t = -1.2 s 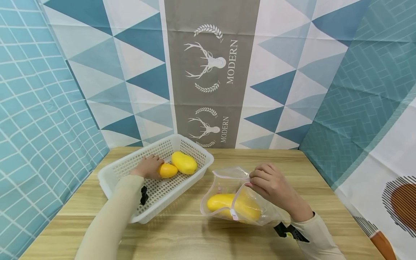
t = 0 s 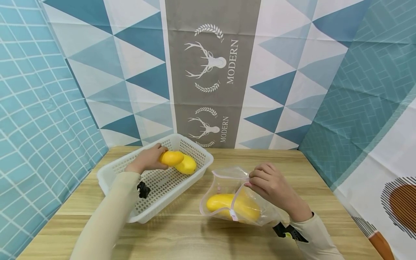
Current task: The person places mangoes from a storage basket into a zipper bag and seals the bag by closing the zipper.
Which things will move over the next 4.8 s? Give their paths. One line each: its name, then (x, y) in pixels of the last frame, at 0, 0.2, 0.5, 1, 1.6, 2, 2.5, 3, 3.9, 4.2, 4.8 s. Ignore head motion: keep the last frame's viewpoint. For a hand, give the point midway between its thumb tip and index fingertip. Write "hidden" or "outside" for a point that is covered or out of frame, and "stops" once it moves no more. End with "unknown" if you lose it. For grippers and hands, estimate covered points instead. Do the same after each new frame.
orange-yellow mango: (171, 158) (174, 157) (177, 157) (183, 158) (191, 167) (198, 179) (210, 189) (218, 194) (229, 189) (229, 189) (232, 190)
left hand: (163, 161) (166, 160) (169, 159) (175, 160) (184, 169) (192, 180) (204, 190) (214, 195) (220, 193) (220, 195) (217, 192)

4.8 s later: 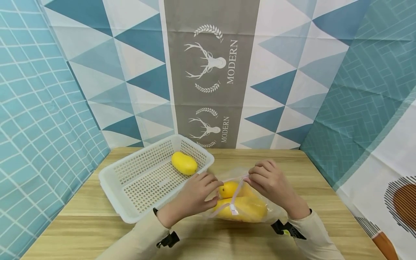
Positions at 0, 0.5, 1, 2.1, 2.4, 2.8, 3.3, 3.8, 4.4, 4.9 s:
clear zipper bag: (241, 198) (240, 193) (239, 190) stops
left hand: (217, 192) (203, 172) (189, 156) (177, 154) (176, 158) (179, 161) (181, 165) (183, 168) (183, 167) (180, 161)
right hand: (243, 182) (246, 173) (247, 167) stops

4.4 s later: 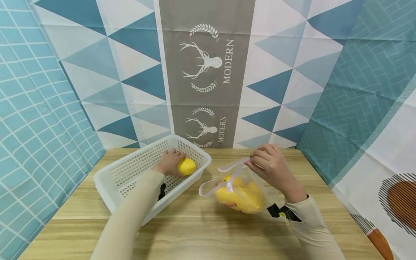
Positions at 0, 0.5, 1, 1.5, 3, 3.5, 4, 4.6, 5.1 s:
clear zipper bag: (237, 189) (237, 190) (237, 190) (237, 189) (239, 189) (240, 189) (241, 189) (244, 190) (247, 190)
bright yellow mango: (186, 166) (183, 160) (180, 154) (184, 151) (202, 167) (206, 173) (211, 174) (217, 172) (222, 179)
left hand: (180, 168) (177, 162) (173, 155) (178, 152) (195, 169) (199, 175) (206, 176) (212, 175) (222, 184)

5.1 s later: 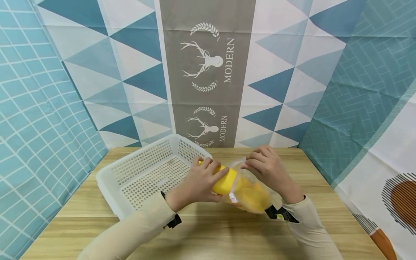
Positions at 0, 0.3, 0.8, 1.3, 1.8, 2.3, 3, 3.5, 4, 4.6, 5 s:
bright yellow mango: (220, 178) (223, 184) (223, 187) (221, 187) (221, 185) (227, 183) (239, 182) stops
left hand: (222, 183) (226, 189) (223, 191) (215, 188) (213, 189) (223, 190) (223, 189) (217, 189) (213, 193) (210, 202) (204, 204)

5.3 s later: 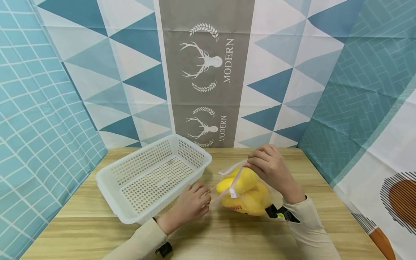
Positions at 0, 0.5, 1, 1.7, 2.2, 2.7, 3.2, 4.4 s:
clear zipper bag: (243, 190) (242, 190) (239, 193) (232, 195) (225, 196) (220, 197) (216, 197) (215, 198)
bright yellow mango: (237, 182) (238, 182) (241, 181) (238, 181) (230, 183) (225, 182) (218, 177) (216, 177)
left hand: (203, 203) (202, 200) (198, 190) (190, 178) (186, 171) (184, 164) (183, 162) (185, 167)

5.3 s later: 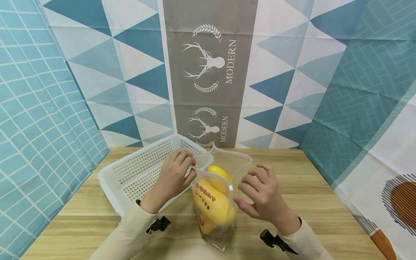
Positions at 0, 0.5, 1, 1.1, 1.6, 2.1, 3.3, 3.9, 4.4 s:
clear zipper bag: (217, 197) (218, 197) (218, 197) (219, 197) (217, 196) (216, 197) (219, 193) (225, 189) (225, 188)
left hand: (188, 166) (190, 166) (189, 162) (186, 160) (193, 145) (208, 143) (202, 149) (193, 155) (185, 160)
right hand: (235, 195) (232, 196) (234, 196) (234, 196) (234, 195) (233, 196) (247, 189) (261, 178) (265, 171)

